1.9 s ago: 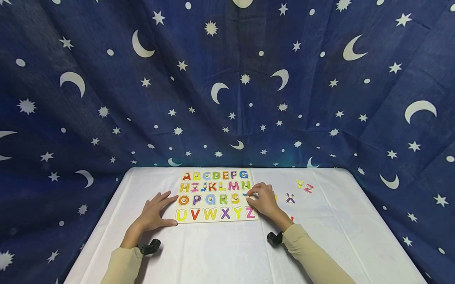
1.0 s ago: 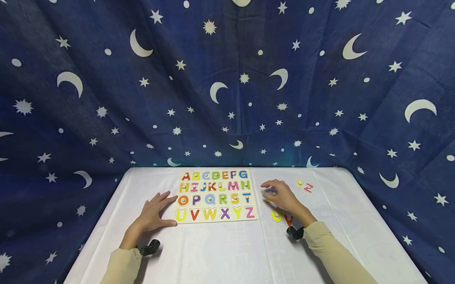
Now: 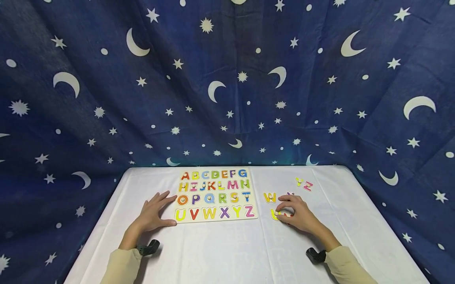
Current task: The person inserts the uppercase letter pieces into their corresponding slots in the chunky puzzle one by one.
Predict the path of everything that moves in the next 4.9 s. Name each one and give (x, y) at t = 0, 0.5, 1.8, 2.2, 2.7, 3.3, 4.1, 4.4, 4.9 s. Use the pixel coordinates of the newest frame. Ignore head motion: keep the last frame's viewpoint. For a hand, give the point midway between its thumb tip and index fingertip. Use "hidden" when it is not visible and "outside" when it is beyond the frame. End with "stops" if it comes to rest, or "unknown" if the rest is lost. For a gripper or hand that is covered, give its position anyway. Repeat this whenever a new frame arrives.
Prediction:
yellow letter U piece: (276, 215) (276, 215) (208, 210) (187, 213) (180, 215) stops
right hand: (279, 217) (278, 216) (208, 212) (189, 214) (180, 216) (180, 216) (252, 213) (276, 215) (291, 220)

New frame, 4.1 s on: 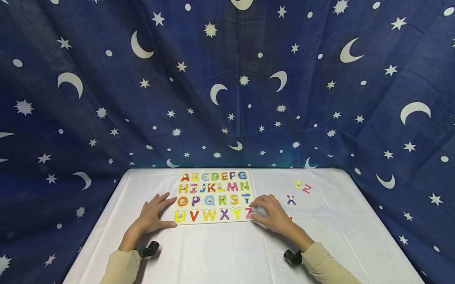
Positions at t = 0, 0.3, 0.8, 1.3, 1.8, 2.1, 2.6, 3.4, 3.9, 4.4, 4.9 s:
red letter V piece: (290, 219) (290, 219) (288, 220) (287, 220) (268, 210) (233, 209) (203, 210) (193, 215) stops
right hand: (252, 214) (276, 217) (290, 222) (290, 222) (270, 212) (236, 210) (201, 212) (194, 216) (194, 216) (217, 206) (270, 193)

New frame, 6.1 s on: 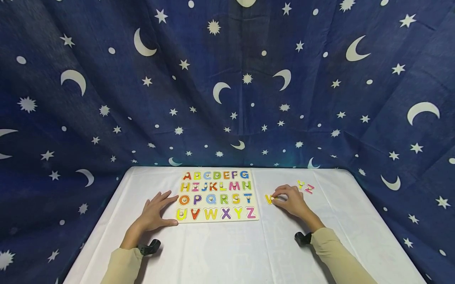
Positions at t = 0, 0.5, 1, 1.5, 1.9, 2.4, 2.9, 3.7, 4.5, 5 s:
yellow-orange letter W piece: (271, 200) (255, 198) (223, 205) (211, 213) stops
right hand: (274, 201) (258, 200) (225, 209) (212, 215) (211, 216) (212, 215) (242, 200) (293, 199) (297, 200) (293, 198)

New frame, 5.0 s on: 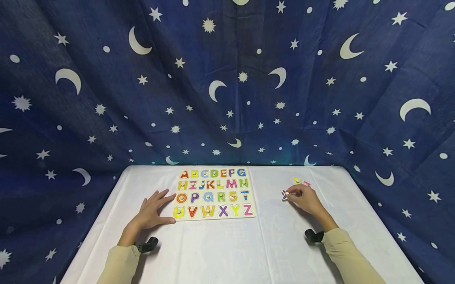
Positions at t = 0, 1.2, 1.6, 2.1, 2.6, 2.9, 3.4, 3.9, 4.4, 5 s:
purple letter X piece: (286, 196) (224, 211) stops
right hand: (289, 195) (226, 211) (223, 212) (223, 212) (224, 212) (224, 212) (263, 189) (298, 180) (301, 183) (294, 180)

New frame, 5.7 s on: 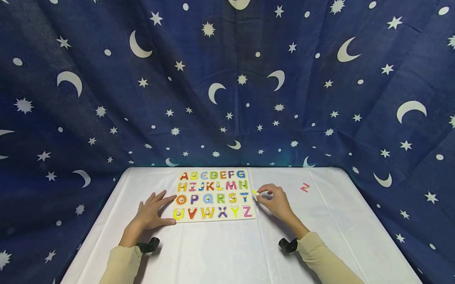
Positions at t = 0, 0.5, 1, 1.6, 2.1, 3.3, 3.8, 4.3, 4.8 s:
yellow letter Y piece: (255, 194) (236, 211) stops
pink letter Z piece: (304, 188) (304, 188) (304, 188) (304, 188) (304, 188) (304, 187) (304, 187) (304, 186) (294, 186)
right hand: (259, 196) (241, 211) (236, 213) (237, 213) (277, 190) (308, 187) (308, 187) (307, 187) (298, 184)

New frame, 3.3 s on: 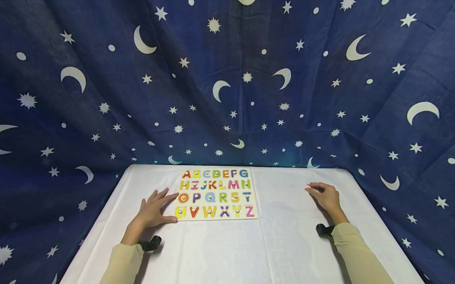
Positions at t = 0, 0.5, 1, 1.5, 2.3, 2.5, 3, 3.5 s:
pink letter Z piece: (309, 188) (308, 188) (308, 187) (298, 187) (261, 201) (253, 207) (250, 211) hidden
right hand: (312, 188) (312, 188) (311, 188) (302, 185) (263, 202) (256, 208) (250, 213) unknown

